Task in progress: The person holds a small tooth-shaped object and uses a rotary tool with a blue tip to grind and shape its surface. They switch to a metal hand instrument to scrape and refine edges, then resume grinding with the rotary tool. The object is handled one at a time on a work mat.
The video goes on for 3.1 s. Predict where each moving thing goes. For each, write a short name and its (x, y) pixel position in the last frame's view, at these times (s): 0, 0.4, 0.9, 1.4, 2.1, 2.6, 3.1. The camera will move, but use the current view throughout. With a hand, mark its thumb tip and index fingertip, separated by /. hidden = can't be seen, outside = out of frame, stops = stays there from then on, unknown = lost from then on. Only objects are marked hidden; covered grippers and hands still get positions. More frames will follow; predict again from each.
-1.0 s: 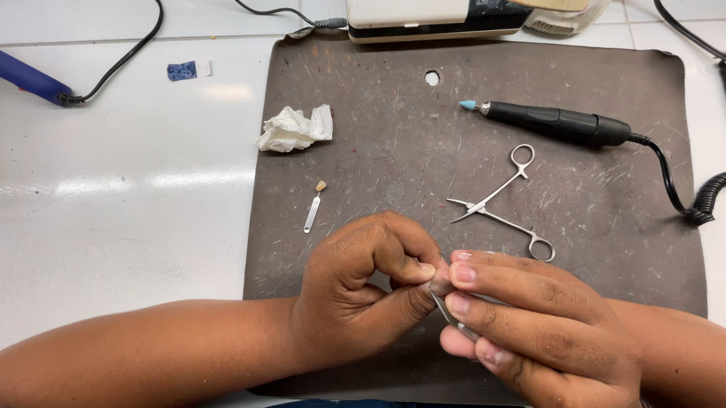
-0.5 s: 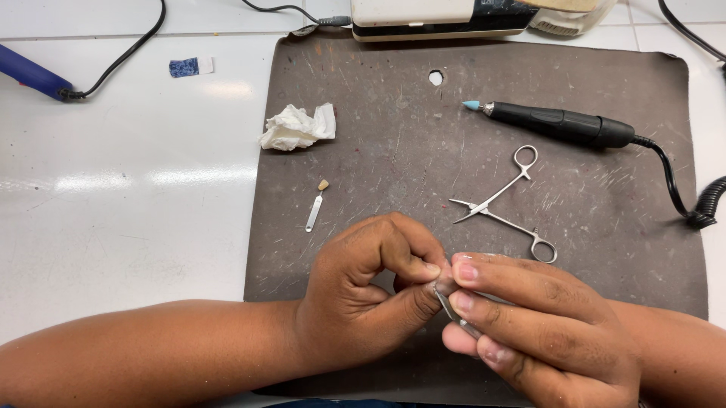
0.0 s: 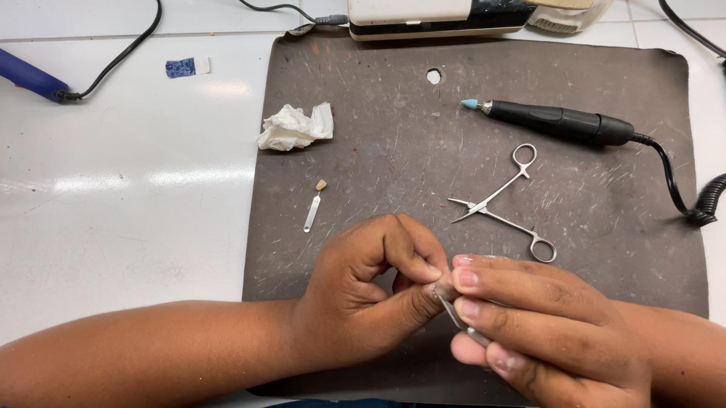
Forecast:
metal scalpel with silver handle: (476, 335) (480, 339) (474, 337) (472, 332) (582, 260) (571, 251) (557, 244)
small tooth-shaped piece: (437, 284) (438, 290) (438, 290) (438, 286) (447, 291) stops
left hand: (451, 295)/(420, 285) (450, 295)/(409, 288) (453, 299)/(411, 291) (454, 299)/(420, 290) (451, 307)/(413, 297) (455, 312)/(418, 302) (455, 309)/(420, 300)
right hand: (466, 355)/(479, 340) (471, 355)/(484, 343) (458, 356)/(472, 342) (453, 348)/(476, 337) (509, 281)/(521, 276) (505, 277)/(513, 272) (507, 267)/(511, 260)

